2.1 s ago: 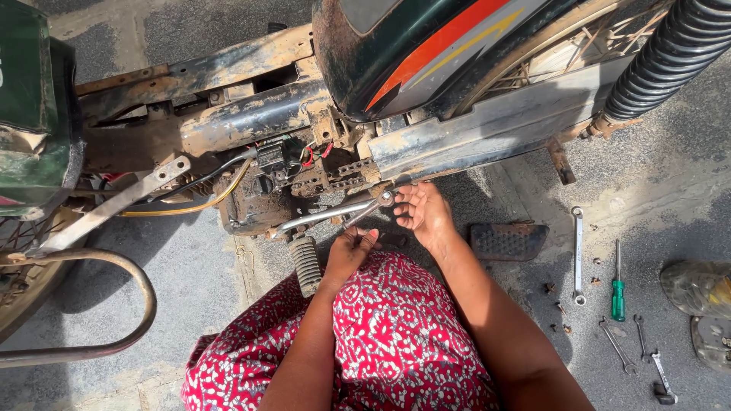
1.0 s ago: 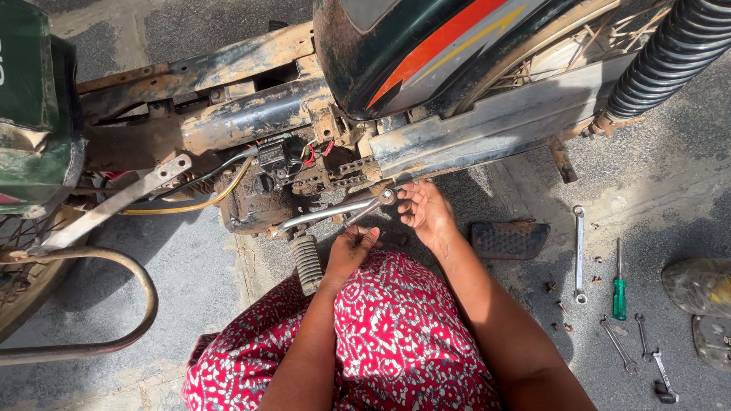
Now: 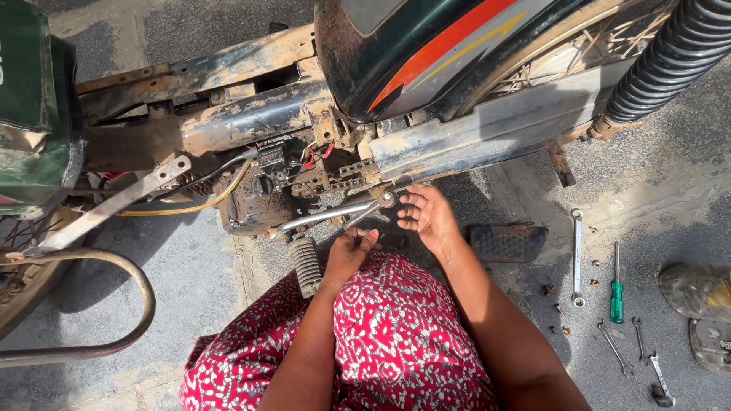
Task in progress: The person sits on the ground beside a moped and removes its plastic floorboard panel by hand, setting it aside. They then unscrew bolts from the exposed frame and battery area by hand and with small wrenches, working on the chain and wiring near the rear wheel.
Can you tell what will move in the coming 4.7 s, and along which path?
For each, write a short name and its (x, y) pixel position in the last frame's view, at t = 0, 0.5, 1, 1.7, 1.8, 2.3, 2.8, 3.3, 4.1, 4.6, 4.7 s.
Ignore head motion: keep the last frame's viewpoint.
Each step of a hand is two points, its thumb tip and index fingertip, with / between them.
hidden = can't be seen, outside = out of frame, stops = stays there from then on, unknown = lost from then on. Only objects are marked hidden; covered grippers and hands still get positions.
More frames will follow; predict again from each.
left hand: (375, 234)/(372, 244) (376, 233)/(373, 243) (376, 232)/(373, 243) (376, 230)/(374, 239) (376, 229)/(374, 237) (379, 226)/(377, 232) (383, 222)/(378, 229) stops
right hand: (416, 187)/(410, 190) (417, 185)/(411, 191) (412, 185)/(413, 189) (412, 185)/(411, 187) (414, 184)/(414, 184) (427, 177)/(408, 187) (425, 174)/(417, 180) (428, 173)/(413, 182) (429, 172)/(414, 181) (416, 181)/(417, 176) (417, 181)/(417, 176)

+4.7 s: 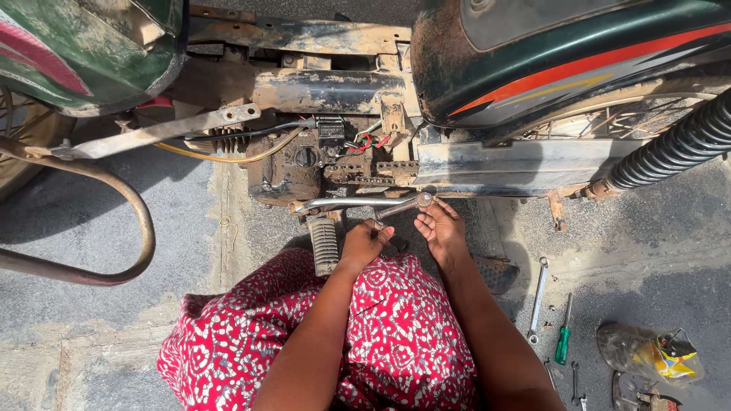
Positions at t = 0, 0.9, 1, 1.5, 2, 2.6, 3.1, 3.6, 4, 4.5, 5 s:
dark flat ring wrench: hidden hidden hidden hidden hidden hidden hidden (446, 275) (467, 347) (469, 356) (476, 371)
left hand: (393, 230)/(383, 235) (382, 234)/(374, 241) (381, 236)/(373, 243) (367, 242)/(361, 247) (365, 243)/(357, 252) (376, 240)/(372, 249) (378, 238)/(373, 249) (389, 241)/(382, 226) (386, 235)/(377, 222) (393, 227)/(377, 209) (409, 222)/(373, 204)
right hand: (430, 202)/(429, 198) (492, 307)/(489, 297) (492, 328)/(487, 320) (513, 388)/(514, 385) (515, 381)/(516, 381) (477, 289)/(484, 274) (418, 269)/(412, 241) (443, 297)/(448, 290) (464, 365)/(469, 359) (479, 382)/(481, 377) (487, 379)/(486, 374)

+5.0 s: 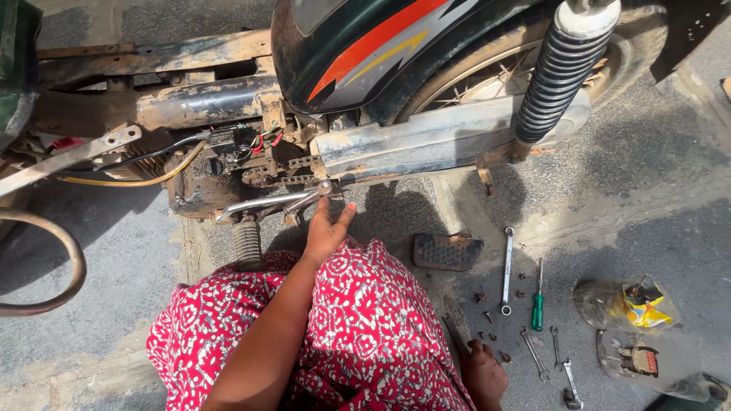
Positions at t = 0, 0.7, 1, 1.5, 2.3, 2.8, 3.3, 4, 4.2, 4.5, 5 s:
grey metal chain guard: (451, 139) (451, 139) (454, 147) (456, 144) (483, 129) (498, 122) (505, 124) (532, 107) (547, 102) (603, 100) (596, 128)
left hand: (355, 205)/(325, 195) (348, 231)/(339, 214) (349, 231)/(345, 223) (354, 231)/(347, 230) (380, 227)/(373, 222) (398, 227)/(393, 216) (400, 221)/(394, 219) (424, 212)/(414, 213) (447, 222)/(432, 219) (456, 220)/(448, 209) (464, 227)/(464, 228)
right hand: (471, 347)/(472, 343) (512, 190)/(513, 188) (567, 111)/(573, 93) (542, 112)/(543, 91) (585, 106)/(581, 98) (591, 107)/(593, 106) (583, 114)/(585, 99) (576, 117)/(569, 107) (587, 117)/(586, 115) (600, 123)/(599, 121) (616, 134)/(616, 131)

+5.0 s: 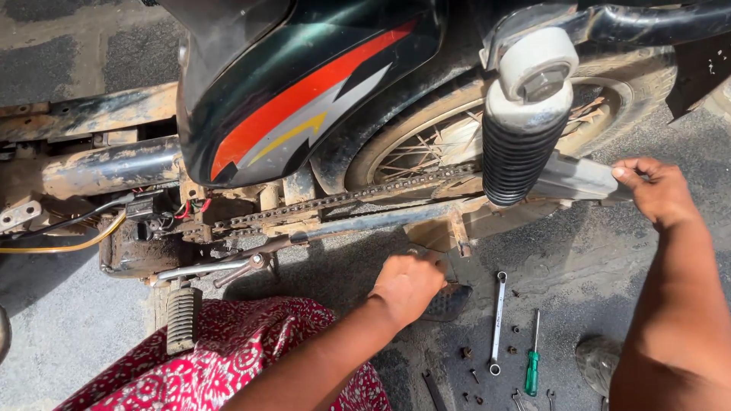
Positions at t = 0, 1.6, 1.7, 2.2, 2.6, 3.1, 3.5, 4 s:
grey metal chain guard: (571, 180) outside outside outside outside stops
left hand: (425, 283)/(426, 283) (474, 331)/(464, 311) (474, 339)/(469, 321) (417, 341)/(406, 318) (376, 326)/(374, 306) (352, 322)/(356, 301) (353, 335)/(360, 296) (344, 332)/(350, 295)
right hand: (614, 173)/(615, 168) outside outside outside outside outside/(431, 402) outside/(439, 397) (421, 378)/(426, 358)

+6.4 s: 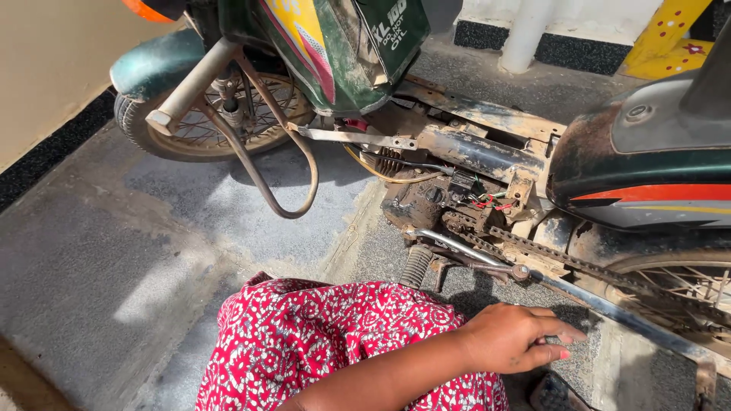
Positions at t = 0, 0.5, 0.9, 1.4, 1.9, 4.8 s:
left hand: (564, 360)/(578, 343) (528, 325)/(537, 299) (524, 324)/(530, 295) (543, 341)/(548, 313) (556, 349)/(563, 322) (562, 338)/(567, 318)

